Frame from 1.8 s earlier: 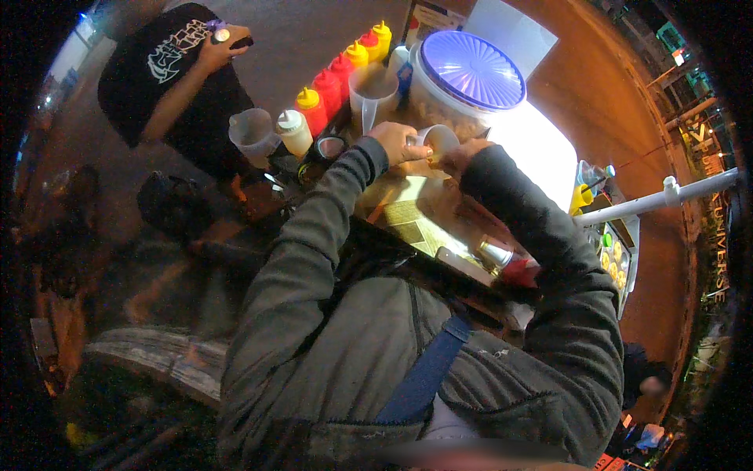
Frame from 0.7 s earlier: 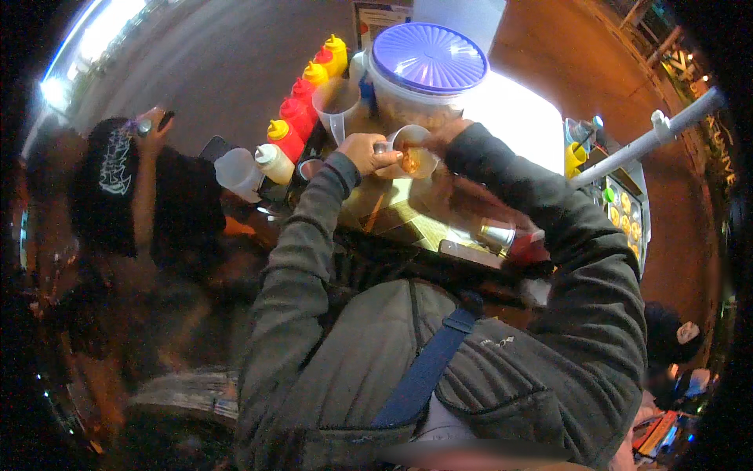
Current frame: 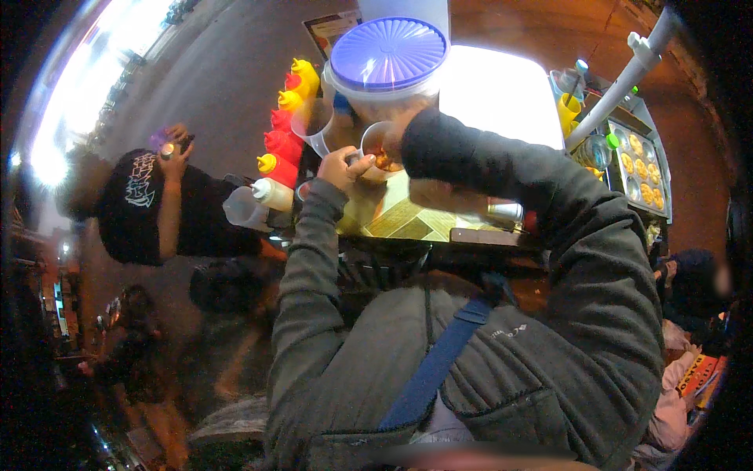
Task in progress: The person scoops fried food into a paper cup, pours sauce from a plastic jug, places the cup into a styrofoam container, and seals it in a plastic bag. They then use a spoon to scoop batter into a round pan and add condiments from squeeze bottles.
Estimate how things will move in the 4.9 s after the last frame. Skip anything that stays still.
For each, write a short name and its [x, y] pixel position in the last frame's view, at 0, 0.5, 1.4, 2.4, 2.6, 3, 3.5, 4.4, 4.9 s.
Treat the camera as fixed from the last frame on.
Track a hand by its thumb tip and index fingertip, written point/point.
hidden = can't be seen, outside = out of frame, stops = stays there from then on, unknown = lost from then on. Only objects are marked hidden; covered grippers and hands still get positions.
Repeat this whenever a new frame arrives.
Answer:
translucent plastic measuring jug: [380, 150] [375, 162] [380, 169] [366, 158] [369, 162] stops
left hand: [370, 158]/[355, 159] [367, 179]/[353, 185] [374, 189]/[359, 193] [359, 179]/[352, 185] stops
right hand: [403, 163]/[394, 156] [413, 166]/[406, 151] [397, 172]/[398, 170] [389, 182]/[385, 177] [388, 152]/[385, 149] [394, 161]/[394, 154] [385, 155]/[383, 152] [402, 160]/[403, 158] [393, 187]/[392, 184]

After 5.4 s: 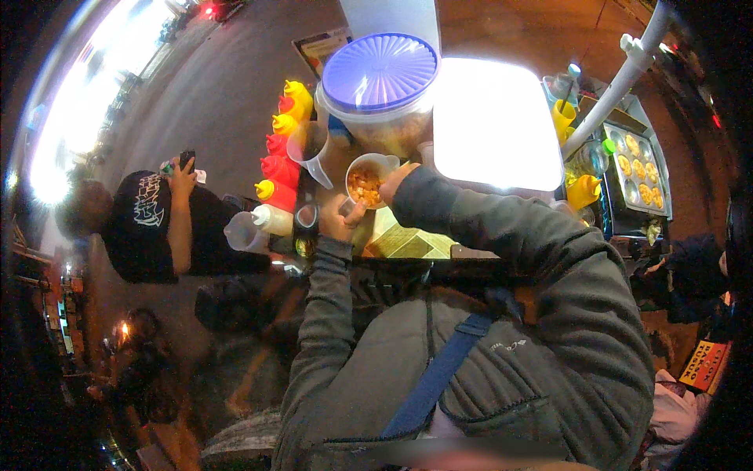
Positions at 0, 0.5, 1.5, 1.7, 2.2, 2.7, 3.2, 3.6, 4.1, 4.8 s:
right hand: [403, 203]/[403, 198] [393, 203]/[389, 198] [400, 194]/[401, 190] [387, 182]/[388, 177] [399, 193]/[396, 187] [401, 200]/[400, 194] [395, 203]/[394, 199] [396, 190]/[395, 187] stops

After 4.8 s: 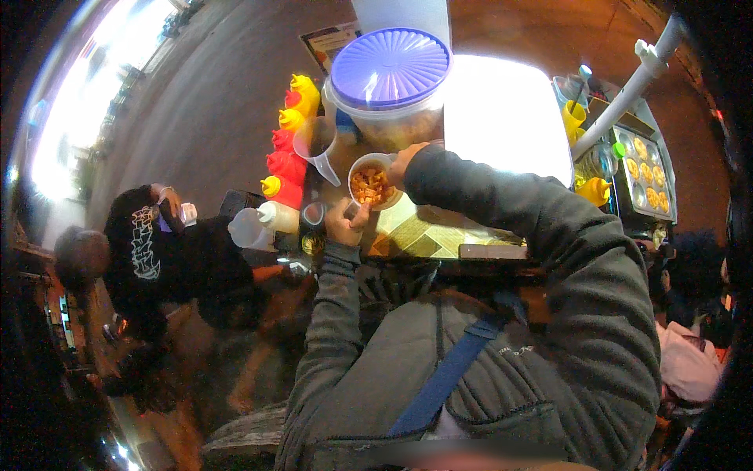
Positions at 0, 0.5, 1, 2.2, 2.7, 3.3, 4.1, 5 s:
left hand: [366, 206]/[358, 205] [370, 201]/[359, 206] [366, 202]/[359, 206] [363, 200]/[355, 206] [364, 200]/[358, 200] [367, 201]/[357, 208] [375, 202]/[362, 208] [361, 185]/[358, 192]
right hand: [411, 187]/[405, 183] [403, 182]/[405, 178] [400, 168]/[396, 163] [393, 167]/[391, 164] [401, 174]/[397, 174] [412, 187]/[409, 184] [405, 186]/[403, 181] [418, 154]/[411, 147]

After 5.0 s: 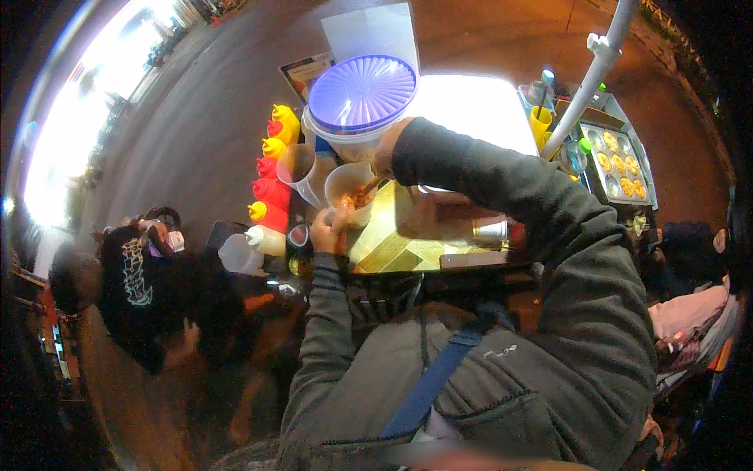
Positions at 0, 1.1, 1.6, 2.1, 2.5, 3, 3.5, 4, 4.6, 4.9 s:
white styrofoam clamshell container: hidden hidden hidden hidden hidden hidden hidden hidden [323, 330] [317, 307]
left hand: [341, 206]/[340, 214] [354, 308]/[350, 304] [374, 311]/[372, 308] [364, 307]/[361, 306] [360, 314]/[357, 314] [359, 315]/[355, 315] [358, 314]/[353, 315] [336, 309]/[334, 309] [315, 330]/[313, 324] [339, 321]/[337, 326]
right hand: [391, 171]/[385, 166] [537, 95]/[540, 93] [532, 222]/[520, 208] [520, 341]/[521, 337] [514, 343]/[518, 337] [520, 345]/[522, 338] [510, 332]/[512, 325] [501, 316]/[503, 309] [483, 306]/[479, 295] [428, 289]/[420, 260]

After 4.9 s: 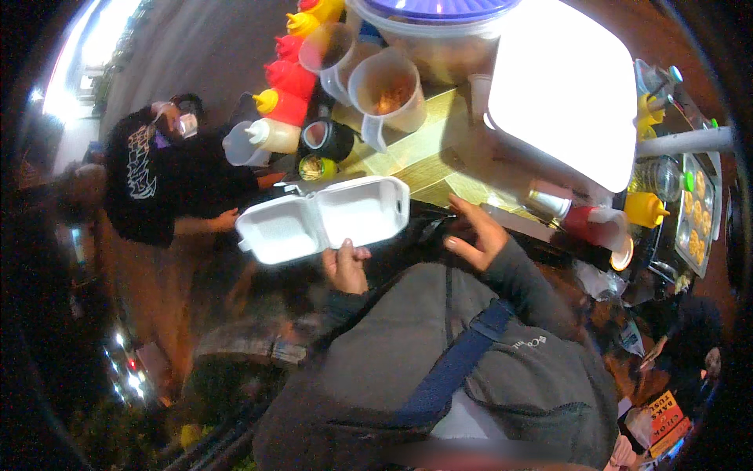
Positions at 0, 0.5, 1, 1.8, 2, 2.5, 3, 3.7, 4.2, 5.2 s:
translucent plastic measuring jug: [387, 93] [387, 93] [387, 93] [387, 93] [387, 93] [387, 93] [387, 93] [387, 93] [411, 104] [410, 144]
white styrofoam clamshell container: [324, 219] [399, 186] [406, 172] [411, 170] [413, 169] [408, 177] [407, 174] [414, 173] [425, 175] [423, 167]
clear plastic liner sheet: hidden hidden hidden [645, 222] [607, 230] [438, 185] [435, 182] [439, 180] [448, 183] [446, 178]
left hand: [345, 241]/[342, 245] [401, 218]/[407, 219] [405, 198]/[416, 198] [421, 204]/[428, 207] [420, 197]/[424, 202] [407, 201]/[408, 205] [405, 196]/[408, 202] [365, 155]/[352, 153] [395, 148]/[396, 143] [430, 201]/[416, 194]
right hand: [455, 240]/[457, 201] [474, 180]/[476, 159] [526, 250]/[528, 234] [659, 236]/[667, 222] [644, 238]/[644, 222] [452, 159]/[452, 153] [455, 161]/[456, 155] [464, 157]/[466, 151] [472, 159]/[476, 158] [462, 142]/[461, 137]

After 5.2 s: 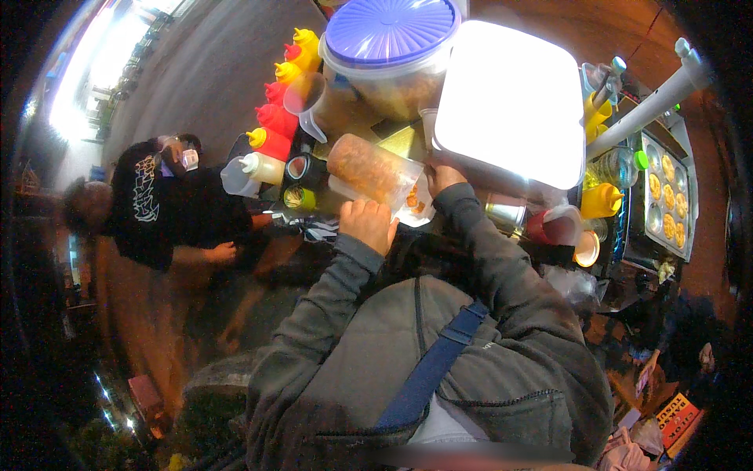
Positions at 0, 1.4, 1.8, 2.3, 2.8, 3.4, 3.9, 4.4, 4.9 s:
translucent plastic measuring jug: [374, 172] [380, 159] [375, 153] [374, 154] [373, 159] [365, 161] [363, 158] [359, 154] [347, 151]
white styrofoam clamshell container: [394, 197] [383, 183] stops
left hand: [396, 223]/[383, 217] [377, 205]/[375, 204] [376, 199]/[374, 197] [379, 202]/[375, 201] [377, 206]/[373, 207] [372, 206]/[369, 205] [370, 202]/[367, 203] [367, 200]/[365, 200] [358, 196]/[355, 196]
right hand: [427, 171]/[428, 167] [429, 170]/[430, 156] [426, 172]/[430, 169] [430, 173]/[436, 177] [429, 175]/[434, 170] [432, 175]/[434, 161] [429, 172]/[433, 165] [429, 173]/[435, 179] [428, 176]/[436, 179]

